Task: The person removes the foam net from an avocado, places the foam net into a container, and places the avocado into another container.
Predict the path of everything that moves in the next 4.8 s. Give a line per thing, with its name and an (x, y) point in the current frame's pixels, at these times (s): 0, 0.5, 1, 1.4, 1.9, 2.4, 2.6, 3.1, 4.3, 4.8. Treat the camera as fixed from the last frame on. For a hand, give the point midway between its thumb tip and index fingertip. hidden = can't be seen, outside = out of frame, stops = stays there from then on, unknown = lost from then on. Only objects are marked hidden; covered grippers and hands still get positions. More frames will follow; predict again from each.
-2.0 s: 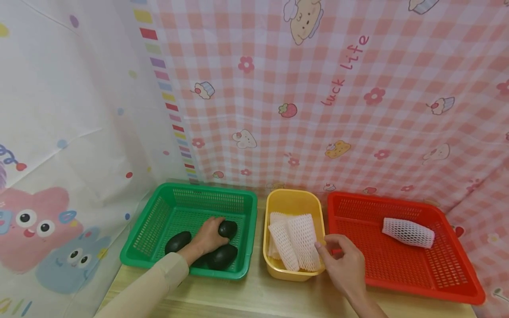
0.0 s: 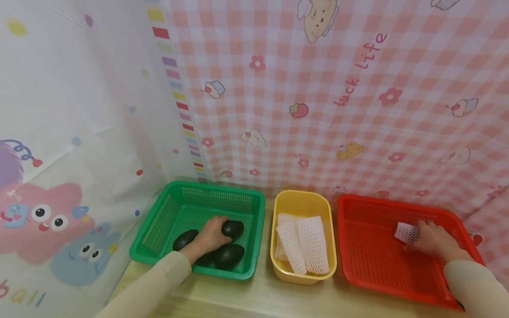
white foam net sleeve: (410, 234) (409, 239) (409, 232) (409, 227) (412, 227) (405, 237) (400, 242) (386, 261) (338, 302) (318, 306)
dark avocado: (414, 235) (413, 240) (414, 233) (414, 228) (418, 229) (411, 240) (407, 244) (393, 263) (344, 303) (322, 307)
left hand: (231, 225) (231, 225) (230, 225) (227, 223) (225, 224) (227, 229) (228, 231) (234, 239) (256, 274) (274, 296)
right hand: (401, 231) (403, 242) unknown

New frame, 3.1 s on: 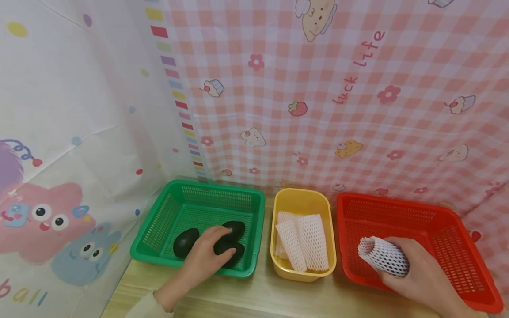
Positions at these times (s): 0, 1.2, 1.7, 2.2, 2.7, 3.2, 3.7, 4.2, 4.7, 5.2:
white foam net sleeve: (385, 256) (339, 297) (318, 303) (305, 304) (307, 304) stops
dark avocado: (392, 260) (344, 300) (322, 304) (309, 305) (310, 306) (310, 307) (304, 307) (298, 305) (294, 304) (291, 304)
left hand: (234, 237) (257, 272) (274, 293) (279, 297) (283, 294) (285, 295) (291, 297) stops
right hand: (373, 254) (328, 292) (309, 297) (298, 297) (303, 296) (313, 301) stops

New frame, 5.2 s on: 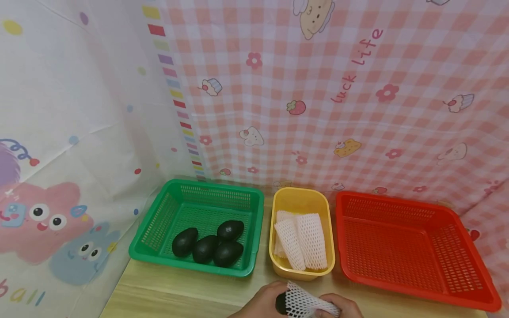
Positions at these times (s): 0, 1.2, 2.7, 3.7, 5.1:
white foam net sleeve: (309, 302) (323, 304) (335, 279) (325, 240) (300, 233)
dark avocado: (289, 303) (275, 297) (229, 233) (216, 214) (213, 220)
left hand: (292, 298) (277, 291) (233, 230) (218, 210) (213, 215)
right hand: (311, 300) (327, 300) (342, 279) (329, 245) (305, 235)

